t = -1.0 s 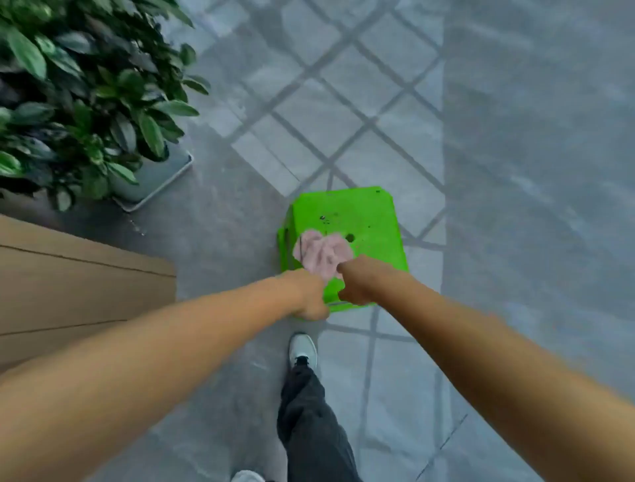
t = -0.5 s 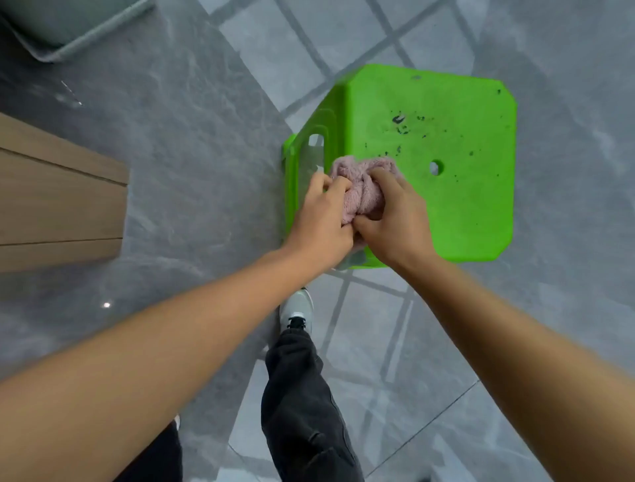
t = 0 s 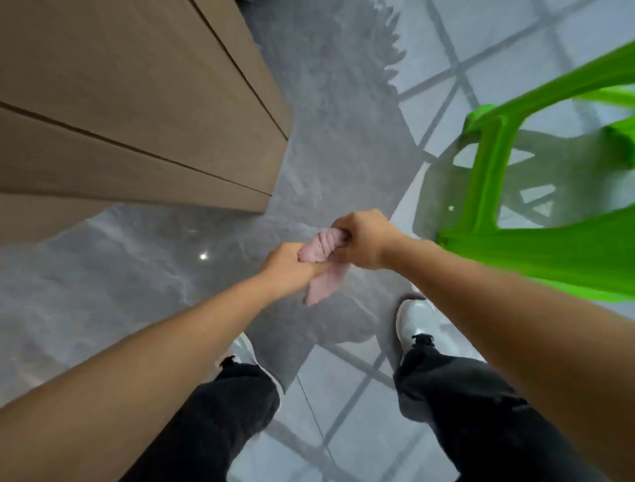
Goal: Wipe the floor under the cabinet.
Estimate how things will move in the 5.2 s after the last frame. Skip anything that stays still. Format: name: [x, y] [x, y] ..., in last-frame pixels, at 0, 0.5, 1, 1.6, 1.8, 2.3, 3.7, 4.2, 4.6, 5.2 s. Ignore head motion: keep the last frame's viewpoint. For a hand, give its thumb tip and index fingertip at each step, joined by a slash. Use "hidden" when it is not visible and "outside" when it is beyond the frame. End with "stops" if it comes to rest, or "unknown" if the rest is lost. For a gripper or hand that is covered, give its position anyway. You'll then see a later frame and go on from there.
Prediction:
pink and green rag: [323, 260] [295, 182] [287, 181] [306, 138] [288, 198] [295, 168] [155, 209] [238, 237] [183, 216] [207, 222]
left hand: [335, 264]/[320, 267] [288, 230]/[277, 216] [287, 272]/[231, 265] [287, 271]/[233, 267] [289, 272]/[232, 268] [288, 270]/[229, 265] [290, 268]/[234, 268] [281, 265]/[226, 271] [289, 269]/[234, 268] [288, 269]/[231, 269]
right hand: [336, 251]/[342, 245] [298, 187]/[300, 163] [276, 202]/[290, 164] [309, 165]/[294, 134] [290, 228]/[272, 201] [278, 203]/[286, 166] [157, 227]/[142, 213] [241, 265]/[232, 240] [189, 251]/[173, 222] [214, 252]/[193, 231]

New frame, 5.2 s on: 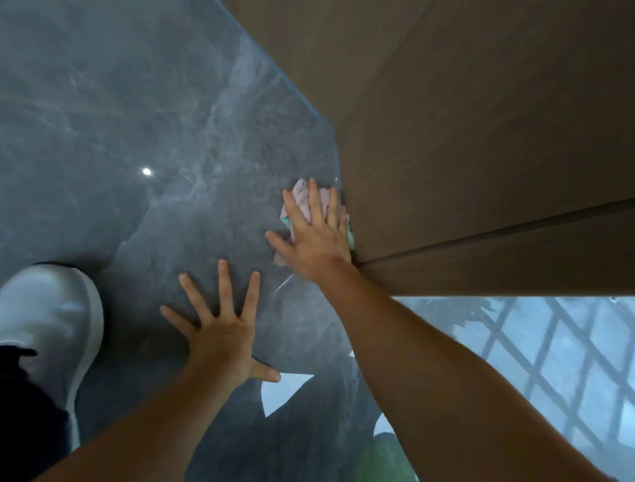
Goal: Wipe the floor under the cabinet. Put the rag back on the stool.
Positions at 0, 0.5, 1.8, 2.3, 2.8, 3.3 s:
pink and green rag: [313, 214] [308, 193] [347, 326] [383, 325] [359, 339] hidden
left hand: [291, 376]/[248, 269] [293, 379]/[250, 269] [305, 386]/[254, 272] [298, 382]/[257, 268] [358, 355]/[365, 346] unknown
right hand: [268, 233]/[288, 193] [266, 198]/[292, 165] [305, 382]/[309, 331] [323, 349]/[356, 308] [358, 352]/[358, 344] unknown

